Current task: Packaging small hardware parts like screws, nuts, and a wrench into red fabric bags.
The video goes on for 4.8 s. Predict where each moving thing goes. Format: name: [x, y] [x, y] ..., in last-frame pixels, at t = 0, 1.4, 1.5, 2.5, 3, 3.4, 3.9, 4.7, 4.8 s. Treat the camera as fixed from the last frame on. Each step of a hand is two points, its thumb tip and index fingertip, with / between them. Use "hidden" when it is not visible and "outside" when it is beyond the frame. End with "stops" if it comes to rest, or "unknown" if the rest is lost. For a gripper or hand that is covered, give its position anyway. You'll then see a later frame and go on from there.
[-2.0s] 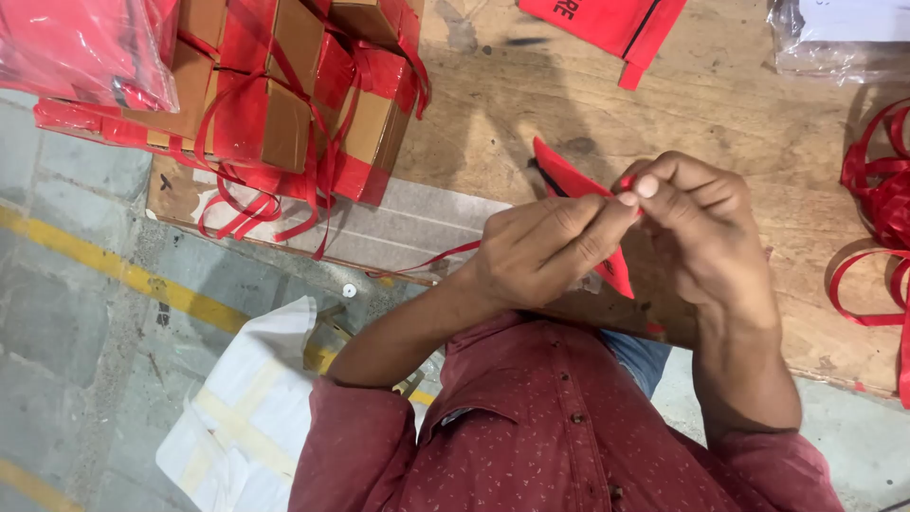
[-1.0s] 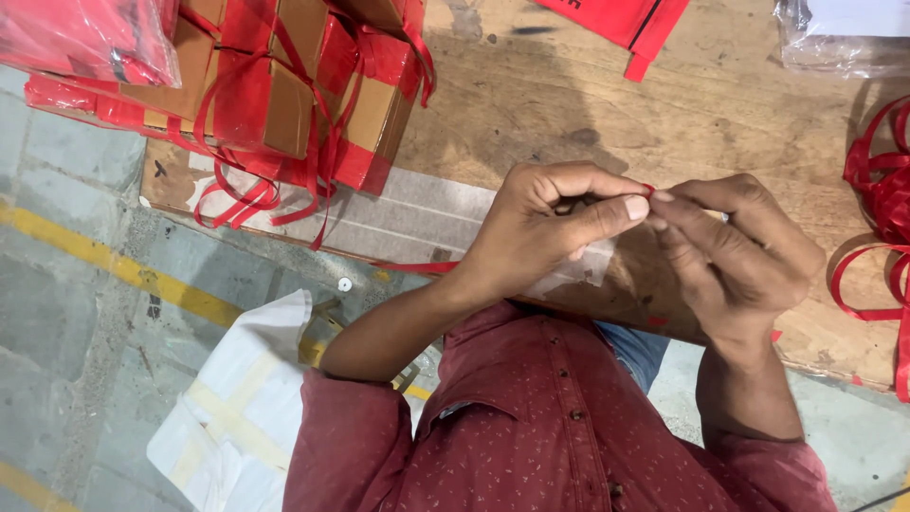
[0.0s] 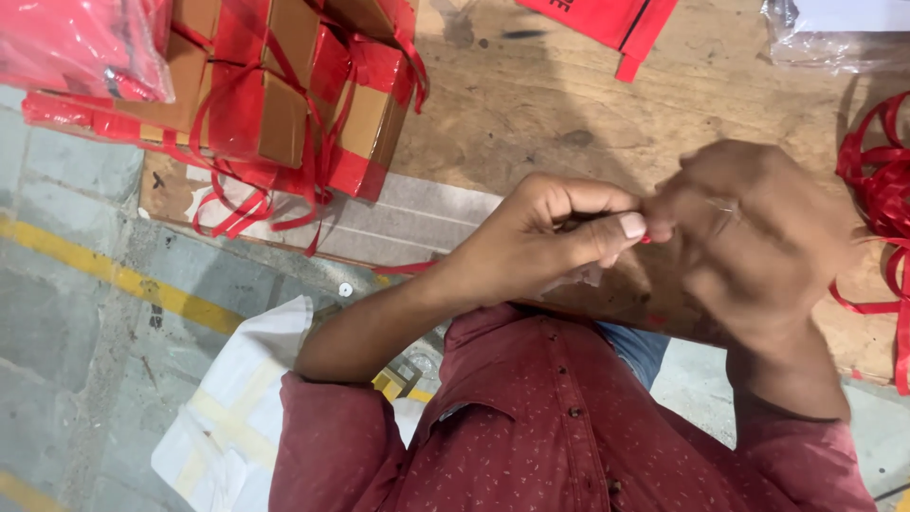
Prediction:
red HARDWARE zip pouch: hidden [617, 243] [614, 243] [593, 261] [578, 261] [602, 246] [723, 23] hidden hidden
long red ribbon: [647, 235] [634, 202] [631, 201] [641, 202] [648, 188] [657, 180] [654, 139] [583, 292] [576, 300]
metal cutter blade: hidden hidden hidden hidden hidden hidden [743, 210] [709, 241] [687, 257]
left hand: [634, 235]/[663, 232] [612, 222]/[629, 194] [617, 216]/[626, 192] [627, 205]/[638, 204] [619, 199]/[637, 189] [612, 194]/[621, 185] [573, 198]/[585, 191] [569, 324]/[573, 315] [561, 331]/[568, 323]
right hand: [674, 186]/[654, 202] [641, 183]/[624, 184] [639, 187]/[625, 183] [652, 201]/[663, 202] [650, 194]/[664, 188] [708, 175]/[721, 178] [709, 71]/[705, 53] [661, 317]/[728, 255] [651, 322]/[707, 271]

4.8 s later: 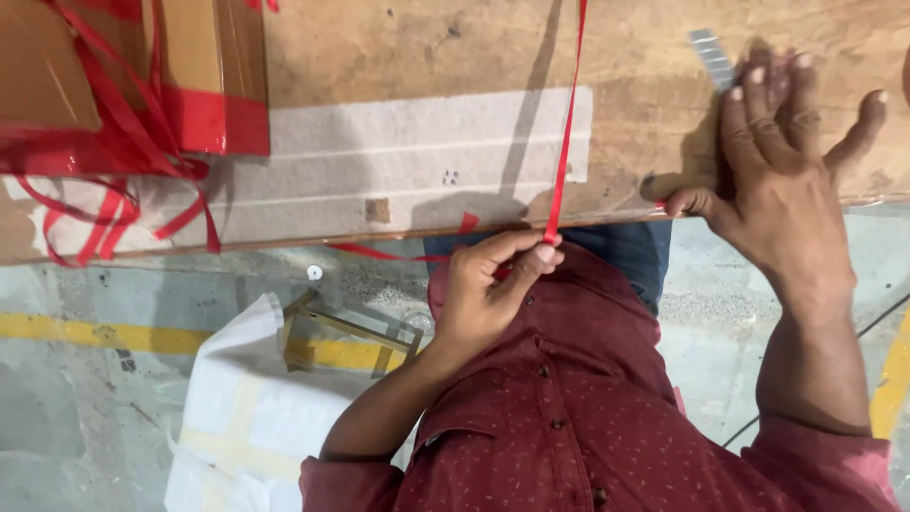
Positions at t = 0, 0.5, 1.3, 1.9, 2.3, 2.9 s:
long red ribbon: [557, 199] [530, 230] [565, 262] [588, 264] [593, 271] [600, 255]
metal cutter blade: [714, 60] [585, 215] [537, 290] [585, 297] [566, 295] [579, 249]
left hand: [548, 251]/[556, 237] [522, 269]/[538, 250] [552, 292]/[552, 274] [578, 270]/[586, 257] [589, 290]/[585, 270] [592, 278]/[583, 262]
right hand: [678, 193]/[743, 88] [624, 220]/[618, 212] [582, 259]/[583, 257] [616, 265]/[611, 271] [591, 265]/[590, 249] [609, 243]/[598, 253]

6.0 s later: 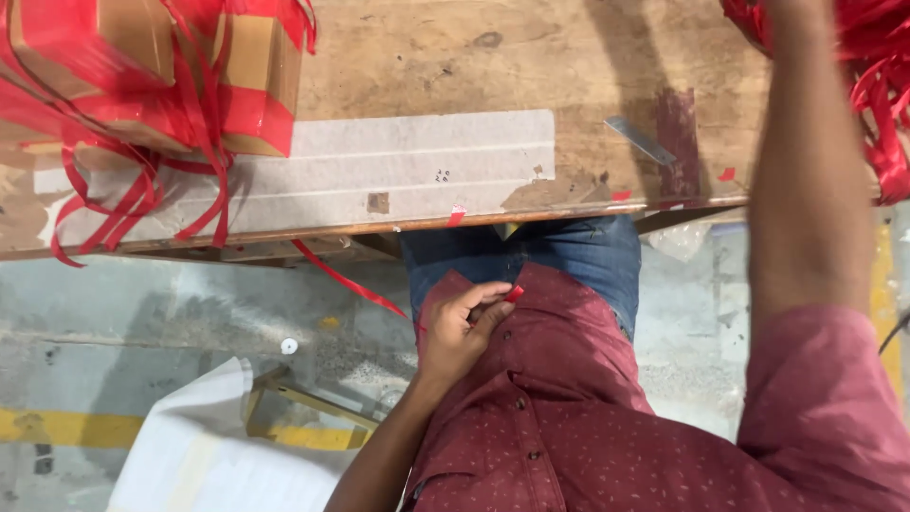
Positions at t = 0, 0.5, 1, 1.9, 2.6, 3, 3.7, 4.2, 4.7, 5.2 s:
red HARDWARE zip pouch: hidden hidden hidden [436, 160] [442, 129] [460, 146] [482, 171] [484, 180] stops
long red ribbon: [512, 293] [524, 297] [505, 297] [509, 263] [554, 239] [549, 239] [544, 246] [533, 262] [527, 267] [514, 264]
left hand: [508, 307]/[509, 287] [518, 310]/[518, 290] [501, 310]/[502, 291] [501, 274]/[472, 232] [494, 199]/[491, 190] [502, 210]/[506, 199] [491, 251]/[487, 235] [496, 262]/[494, 245] [492, 260]/[493, 253] [489, 262]/[494, 257]

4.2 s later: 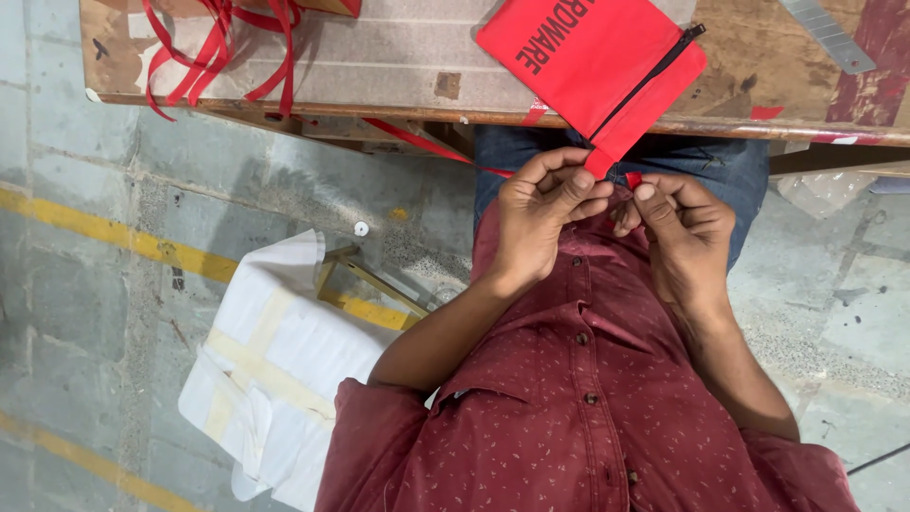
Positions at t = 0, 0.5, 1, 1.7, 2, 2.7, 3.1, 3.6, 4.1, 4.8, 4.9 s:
red HARDWARE zip pouch: [591, 60] [589, 62] [586, 66] [586, 69] [582, 74] [575, 88] [569, 73] [567, 51] [619, 70] [660, 268] [661, 258]
long red ribbon: [633, 181] [623, 185] [608, 179] [599, 176] [594, 172] [571, 180] [569, 178] [587, 175] [592, 173] [656, 179] [664, 168]
left hand: [585, 174]/[586, 151] [580, 171]/[583, 161] [575, 172]/[583, 166] [578, 170]/[585, 169] [582, 176]/[579, 151] [543, 169]/[533, 145] [564, 189]/[549, 161] [569, 195]/[566, 170] [551, 181]/[574, 169] [595, 219]/[624, 179] [589, 215]/[631, 182]
right hand: [648, 192]/[636, 185] [642, 196]/[628, 192] [619, 191]/[616, 185] [614, 191]/[648, 174] [610, 183]/[641, 160] [593, 193]/[621, 150] [563, 199]/[572, 156] [582, 168]/[579, 156] [629, 190]/[627, 169] [706, 158]/[708, 131] [712, 152]/[710, 125]

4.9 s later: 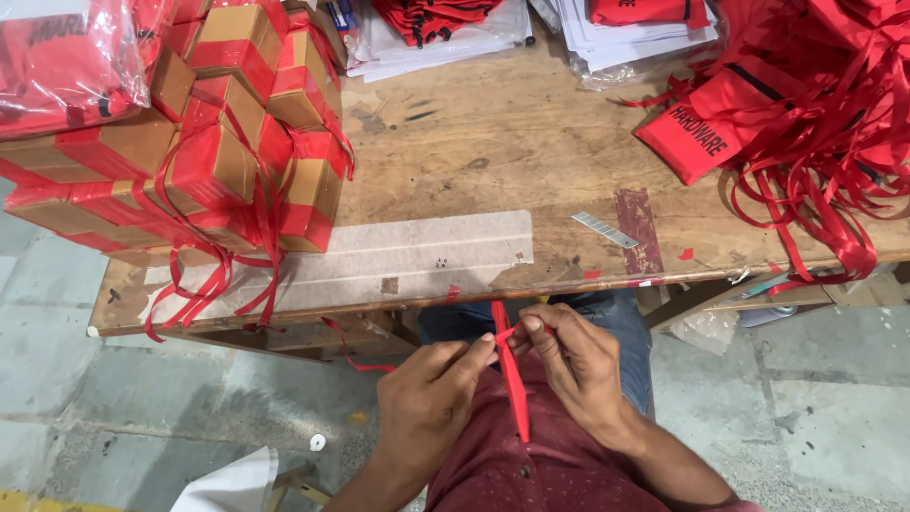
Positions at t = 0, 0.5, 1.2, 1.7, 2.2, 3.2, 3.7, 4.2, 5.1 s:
red HARDWARE zip pouch: [510, 373] [498, 358] [523, 397] [516, 375] [504, 395] [511, 380] [509, 377] [519, 385] [521, 384]
long red ribbon: [506, 334] [491, 341] [510, 354] [509, 344] [499, 350] [509, 337] [504, 335] [509, 357] [512, 350]
left hand: [476, 363]/[486, 337] [478, 340]/[493, 344] [514, 365]/[516, 354] [496, 364]/[506, 341] [496, 357]/[496, 349] [503, 344]/[512, 343] [493, 343]/[505, 342] [514, 372]/[516, 364] [505, 368]/[510, 347]
right hand: [529, 327]/[524, 315] [516, 373]/[506, 351] [517, 340]/[511, 332] [517, 327]/[509, 333] [492, 367]/[494, 345] [522, 349]/[516, 330] [527, 370]/[512, 345] [521, 363]/[515, 349] [522, 346]/[515, 345]

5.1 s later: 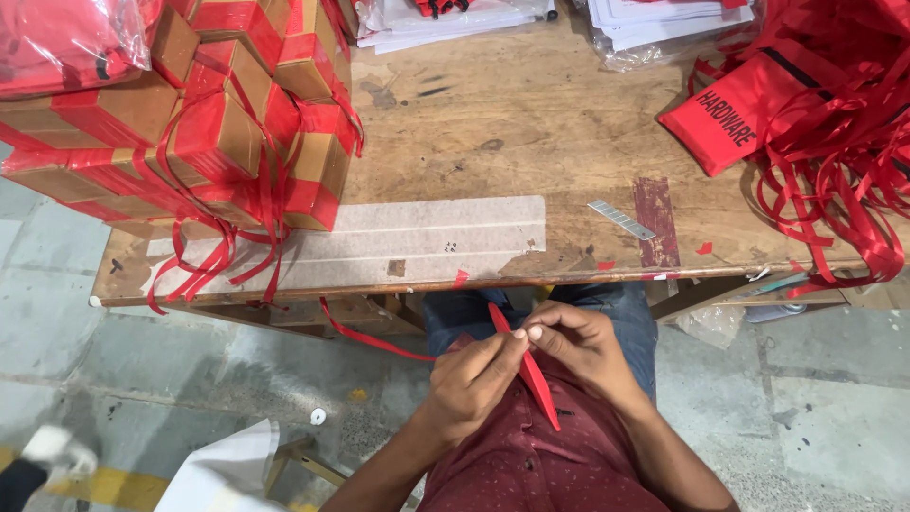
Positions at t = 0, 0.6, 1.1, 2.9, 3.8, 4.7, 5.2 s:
red HARDWARE zip pouch: [530, 370] [530, 381] [520, 395] hidden hidden hidden hidden
long red ribbon: [523, 336] [521, 350] [523, 361] [490, 276] [515, 351] [526, 371] [530, 379]
metal cutter blade: [621, 219] [621, 219] [621, 219] [621, 219] hidden [485, 340] [493, 341]
left hand: [515, 353]/[522, 332] [521, 362]/[520, 350] [509, 363]/[521, 365] [461, 318]/[472, 311] [514, 386]/[514, 375] [520, 388]/[515, 342] [532, 388]/[529, 364]
right hand: [534, 332]/[527, 330] [528, 345]/[528, 352] [525, 372]/[534, 344] [536, 226]/[547, 220] [586, 363]/[565, 343] [536, 395]/[540, 388] [540, 386]/[548, 385]

